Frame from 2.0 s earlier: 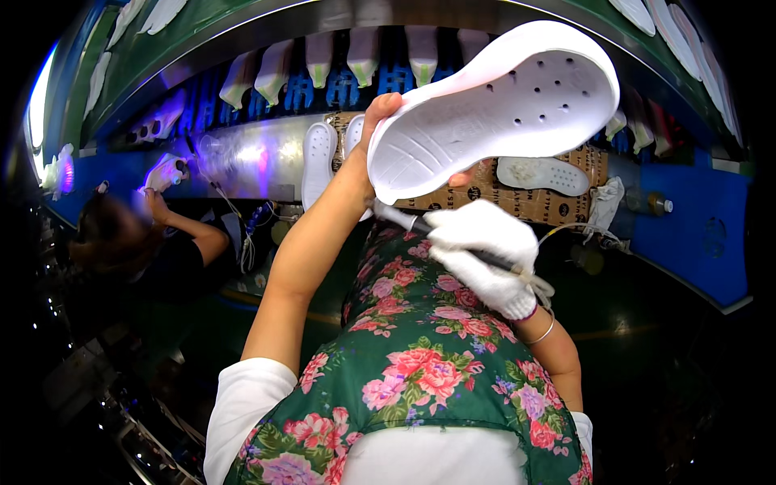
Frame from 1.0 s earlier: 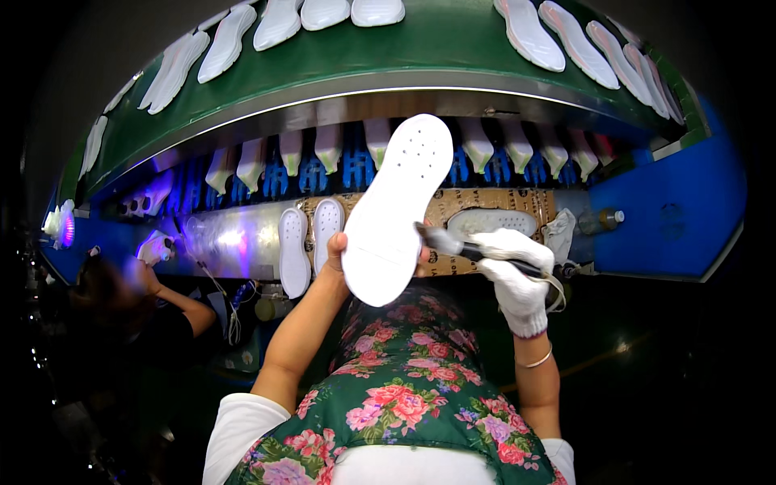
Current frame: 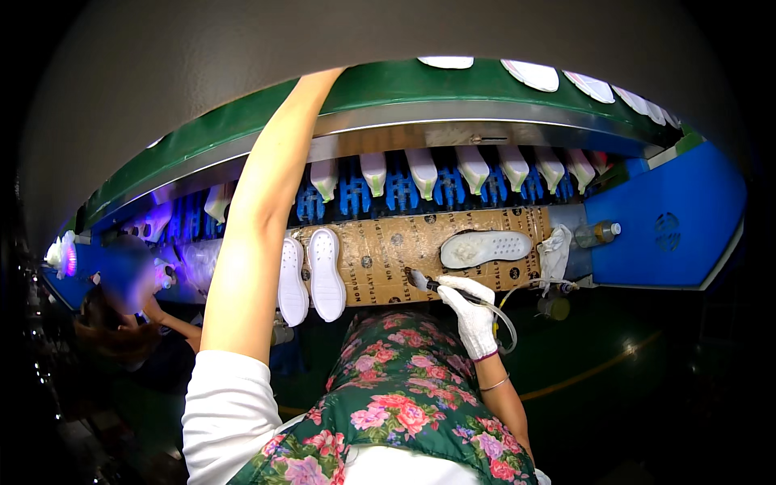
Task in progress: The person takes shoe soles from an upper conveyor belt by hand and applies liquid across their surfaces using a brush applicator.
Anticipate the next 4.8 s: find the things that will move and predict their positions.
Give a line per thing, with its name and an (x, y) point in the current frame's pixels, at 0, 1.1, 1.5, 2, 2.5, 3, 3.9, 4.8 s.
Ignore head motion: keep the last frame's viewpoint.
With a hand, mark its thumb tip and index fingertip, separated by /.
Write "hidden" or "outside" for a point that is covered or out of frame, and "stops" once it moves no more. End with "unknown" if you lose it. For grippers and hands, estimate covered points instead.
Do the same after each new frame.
black brush applicator with feed tube: (446, 290) (450, 262) (408, 291) (407, 274) (404, 268) (369, 308) (368, 313) (381, 341)
white perforated shoe sole: hidden (256, 259) (379, 310) (379, 282) (380, 288) (358, 272) (311, 240) (358, 234)
left hand: (364, 34)/(355, 14) (171, 261)/(168, 233) (332, 281)/(384, 274) (328, 269)/(396, 245) (328, 276)/(395, 249) (305, 271)/(360, 240) (264, 245)/(346, 226) (305, 215)/(385, 225)
right hand: (442, 290)/(442, 280) (470, 264)/(464, 246) (400, 299)/(397, 281) (398, 276)/(396, 264) (400, 276)/(397, 262) (370, 317)/(351, 312) (368, 328)/(351, 319) (382, 357)/(365, 347)

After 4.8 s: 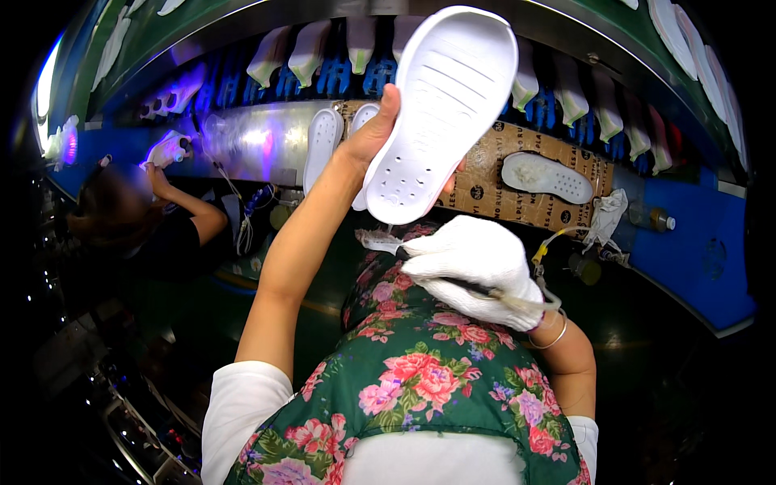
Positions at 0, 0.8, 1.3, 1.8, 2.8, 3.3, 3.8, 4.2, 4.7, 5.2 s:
black brush applicator with feed tube: (434, 262) (439, 248) (445, 248) (521, 172) (470, 185) (469, 184) (492, 167) (460, 184) (475, 196) (451, 228)
white perforated shoe sole: (436, 118) (461, 178) (459, 163) (457, 143) (437, 165) (454, 161) (458, 156) (457, 147) (439, 118) (436, 103)
left hand: (370, 80)/(467, 119) (501, 147)/(477, 159) (504, 128)/(485, 137) (447, 124)/(481, 131) (377, 163)/(473, 139) (408, 164)/(485, 160) (407, 157)/(486, 151) (396, 146)/(488, 144) (383, 125)/(489, 129) (368, 106)/(487, 110)
right hand: (428, 281)/(414, 267) (435, 265)/(425, 250) (443, 263)/(432, 250) (510, 177)/(512, 153) (464, 204)/(462, 172) (461, 198)/(464, 162) (475, 185)/(482, 159) (444, 199)/(447, 166) (460, 211)/(459, 188) (446, 237)/(435, 220)

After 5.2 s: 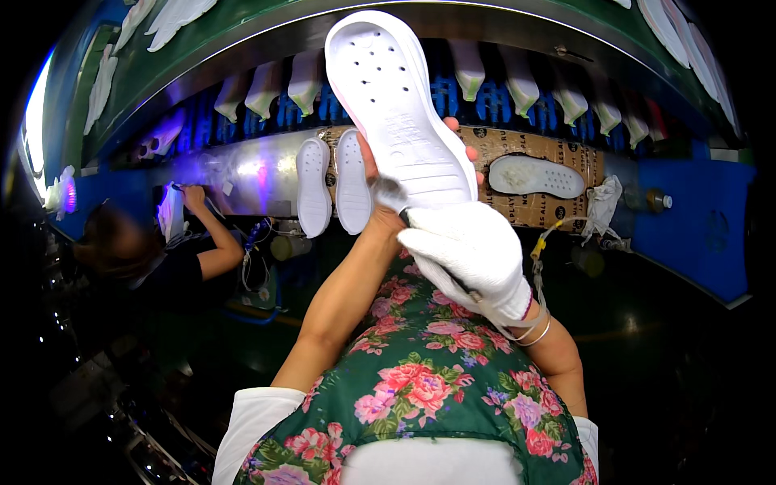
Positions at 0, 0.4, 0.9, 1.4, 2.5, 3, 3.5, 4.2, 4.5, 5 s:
black brush applicator with feed tube: (430, 238) (447, 246) (440, 245) (429, 275) (546, 229) (512, 226) (520, 210) (432, 204) (435, 195) (416, 198)
white perforated shoe sole: (400, 121) (414, 117) (449, 124) (474, 152) (448, 146) outside stops
white perforated shoe sole: hidden hidden hidden hidden outside outside outside (400, 234) (393, 202) (399, 198)
left hand: (343, 132)/(455, 119) (351, 136)/(441, 99) (366, 101)/(475, 120) (389, 126)/(489, 137) (354, 178)/(472, 135) outside (261, 18)/(250, 11) (349, 203)/(438, 210) (345, 177)/(438, 175) (344, 176)/(422, 153)
right hand: (428, 247)/(413, 232) (443, 257)/(437, 241) (437, 260)/(428, 247) (431, 289)/(414, 281) (538, 239)/(541, 219) (508, 224)/(510, 211) (522, 208)/(521, 193) (425, 219)/(426, 190) (428, 202)/(427, 179) (413, 206)/(405, 190)

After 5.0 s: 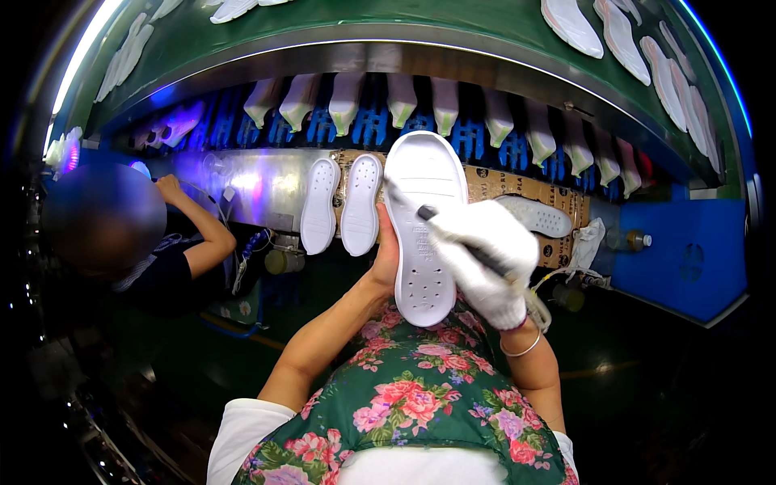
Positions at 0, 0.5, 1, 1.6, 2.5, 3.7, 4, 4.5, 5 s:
black brush applicator with feed tube: (449, 230) (441, 227) (419, 264) (421, 278) (427, 264) (428, 259) (493, 211) (480, 215) (465, 234)
white perforated shoe sole: (426, 228) (418, 199) (389, 165) (392, 151) (457, 189) (445, 173) (429, 166) (454, 201) (421, 177)
left hand: (365, 199)/(437, 188) (353, 175)/(432, 162) (328, 170)/(420, 191) (314, 139)/(414, 137) (470, 141)/(475, 182) (471, 128)/(463, 159) (416, 113)/(461, 144) (424, 182)/(442, 177) (354, 184)/(438, 164)
right hand: (443, 237)/(442, 222) (442, 245)/(430, 227) (417, 275)/(408, 261) (416, 289)/(409, 275) (425, 284)/(416, 271) (426, 276)/(420, 259) (492, 218)/(494, 200) (475, 219)/(476, 205) (458, 242)/(462, 224)

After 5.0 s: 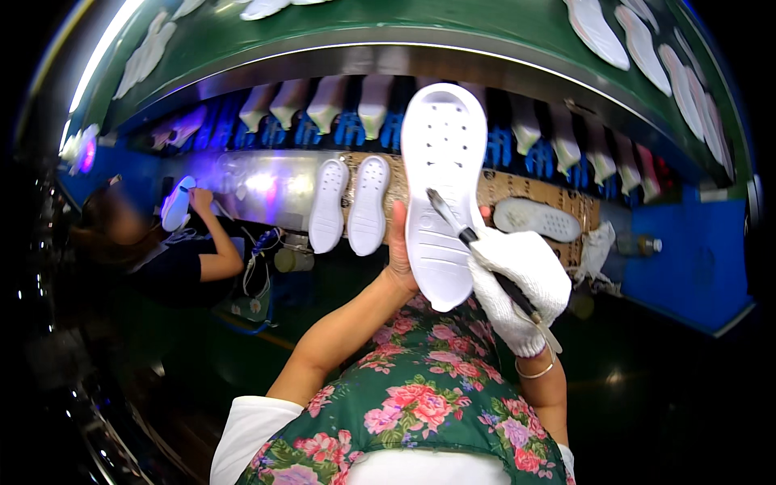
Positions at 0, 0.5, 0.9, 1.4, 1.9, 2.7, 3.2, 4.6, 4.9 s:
black brush applicator with feed tube: (485, 255) (471, 229) (481, 234) (460, 237) (476, 250) (455, 272) (470, 268) (499, 255) (534, 239)
white perforated shoe sole: (443, 196) (462, 204) (465, 190) (457, 171) (436, 158) (493, 166) (492, 167) (549, 8) (549, 8)
white perforated shoe sole: hidden hidden hidden hidden hidden hidden hidden outside (332, 83)
left hand: (379, 199)/(464, 181) (420, 219)/(475, 211) (418, 202)/(490, 202) (400, 183)/(485, 181) (376, 164)/(476, 165) (400, 133)/(498, 154) (398, 129)/(496, 148) (387, 5)/outside (235, 89)/(234, 75)
right hand: (478, 262)/(482, 245) (470, 242)/(470, 216) (467, 240)/(475, 219) (461, 247)/(461, 230) (461, 262)/(460, 243) (450, 290)/(443, 277) (454, 284)/(455, 268) (498, 254)/(501, 241) (538, 245)/(538, 227)

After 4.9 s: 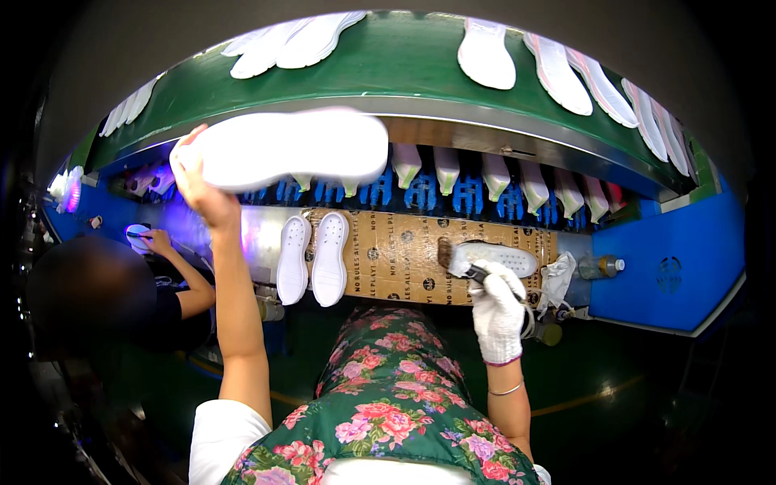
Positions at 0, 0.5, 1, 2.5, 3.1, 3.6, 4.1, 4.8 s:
black brush applicator with feed tube: (483, 275) (413, 277) (415, 261) (375, 324) (381, 324) (381, 333) (384, 321) (397, 311)
white perforated shoe sole: (289, 148) (388, 305) (399, 280) (341, 228) (378, 221) (412, 254) (411, 269) (412, 244)
left hand: (207, 146)/(206, 132) (341, 267)/(401, 271) (350, 256)/(417, 249) (291, 220)/(372, 218) (325, 191)/(408, 212) (399, 213)/(430, 254) (437, 239)/(424, 249) (434, 212)/(420, 233)
right hand: (486, 280)/(485, 264) (405, 287)/(407, 270) (409, 263)/(402, 248) (376, 334)/(365, 325) (378, 339)/(367, 327) (382, 346)/(370, 334) (385, 327)/(377, 317) (394, 323)/(382, 308)

